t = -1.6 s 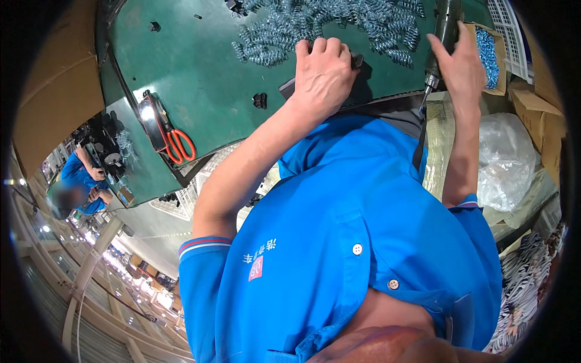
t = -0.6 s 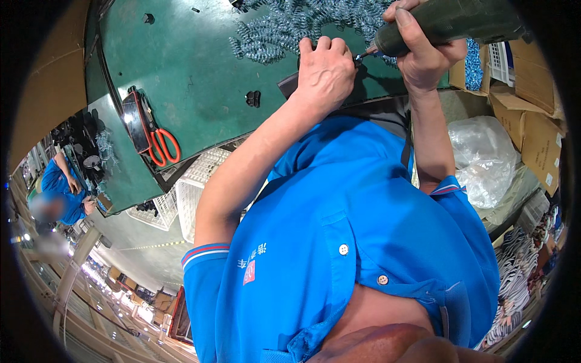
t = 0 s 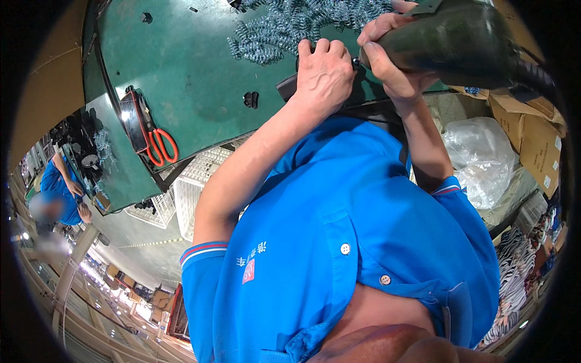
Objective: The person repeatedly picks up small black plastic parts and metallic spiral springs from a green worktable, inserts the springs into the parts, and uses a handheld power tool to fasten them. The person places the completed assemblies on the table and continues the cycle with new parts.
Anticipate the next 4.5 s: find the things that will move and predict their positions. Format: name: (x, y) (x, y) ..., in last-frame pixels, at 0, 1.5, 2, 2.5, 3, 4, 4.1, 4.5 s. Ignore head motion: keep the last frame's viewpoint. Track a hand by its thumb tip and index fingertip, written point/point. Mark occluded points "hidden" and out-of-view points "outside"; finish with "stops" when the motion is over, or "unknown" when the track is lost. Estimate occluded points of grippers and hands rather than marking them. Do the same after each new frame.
round black plastic housing: hidden outside outside (279, 72) (323, 88) stops
left hand: (348, 69)/(341, 61) (164, 50)/(148, 41) outside (258, 43)/(270, 24) outside/(135, 6) outside outside outside
right hand: (359, 41)/outside (472, 66)/(474, 67) (460, 110)/(461, 107) (409, 123)/(412, 113) (416, 116)/(420, 110) (418, 129)/(423, 120) (417, 130)/(422, 121) (414, 129)/(417, 123)

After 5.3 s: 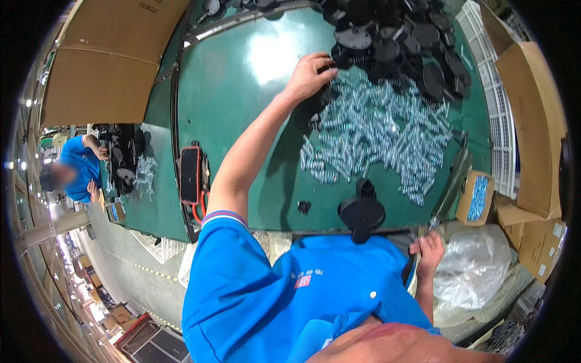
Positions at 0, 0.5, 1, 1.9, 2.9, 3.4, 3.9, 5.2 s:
round black plastic housing: (362, 213) (362, 213) (362, 213) (362, 213) (362, 210) (360, 213) (364, 210) (360, 226)
bunch of small black plastic clips: (327, 67) (307, 98) (301, 99) (297, 122) stops
small black plastic clip: hidden hidden hidden (351, 174) (358, 183) (359, 185) (359, 182) hidden
small black plastic clip: hidden hidden hidden (400, 172) (398, 180) (396, 185) (385, 181) (376, 213)
metal spiral spring: hidden hidden hidden (387, 164) (366, 181) (364, 184) (367, 181) hidden
left hand: (333, 73)/(331, 63) (307, 99)/(314, 88) (328, 115)/(314, 105) (354, 183)/(353, 168) (358, 192)/(355, 163) (347, 190)/(341, 167) (360, 202)/(351, 181) (357, 220)/(363, 200)
right hand: (423, 239)/(426, 231) (422, 229)/(424, 223) (428, 227)/(431, 221) (386, 170)/(390, 162) (375, 189)/(376, 173) (391, 195)/(395, 186) (376, 186)/(383, 178) (371, 221)/(376, 214)

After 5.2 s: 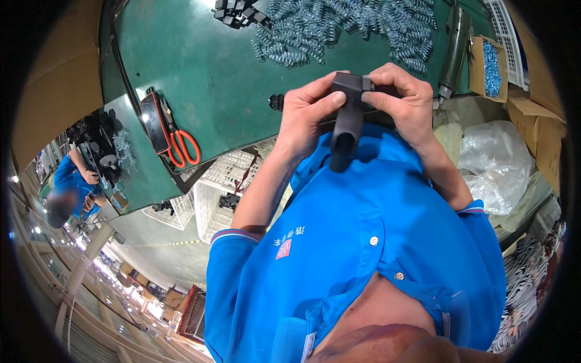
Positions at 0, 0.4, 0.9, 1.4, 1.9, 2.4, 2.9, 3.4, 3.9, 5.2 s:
dark green electric screwdriver: (455, 50) (455, 50) (455, 50) (454, 53) (482, 68) (464, 65) (449, 54) (447, 51) (449, 47) (497, 35)
round black plastic housing: (350, 104) (354, 91) (350, 93) (342, 92) (340, 90) (338, 90) (336, 90) (337, 91) (337, 90) (334, 101)
left hand: (344, 96)/(346, 73) (359, 93)/(351, 65) (360, 92)/(355, 70) (359, 86)/(351, 70) (365, 84)/(353, 76) (365, 83)/(356, 68) (366, 83)/(357, 69) (366, 83)/(358, 70) (366, 84)/(358, 70) (350, 99)/(344, 69)
right hand: (364, 97)/(367, 85) (374, 81)/(366, 73) (377, 87)/(371, 75) (439, 45)/(467, 35) (476, 32)/(469, 13) (426, 35)/(422, 28) (420, 33)/(421, 18) (410, 40)/(417, 20) (409, 41)/(432, 6) (463, 42)/(463, 15)

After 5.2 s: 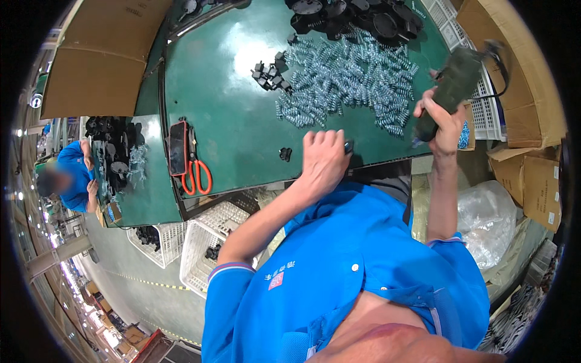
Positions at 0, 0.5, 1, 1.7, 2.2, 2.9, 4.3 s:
dark green electric screwdriver: (449, 91) (429, 110) stops
round black plastic housing: (309, 7) (309, 7) (307, 31) (353, 137) (338, 129) (338, 129) (334, 137)
small black plastic clip: hidden hidden hidden hidden (272, 81) (307, 102) (330, 116)
small black plastic clip: hidden hidden (429, 134) hidden hidden hidden (355, 110)
metal spiral spring: hidden hidden hidden hidden hidden (355, 105) (337, 115)
left hand: (342, 157)/(340, 133) (246, 161)/(236, 142) (295, 18)/(291, 16) (336, 130)/(356, 122) (273, 86)/(275, 77) (309, 109)/(306, 92) (335, 136)/(323, 117)
right hand: (423, 103)/(426, 84) (421, 122)/(443, 104) (418, 129)/(422, 123) (383, 122)/(381, 120) (342, 102)/(354, 105) (354, 108)/(360, 105) (345, 113)/(346, 104)

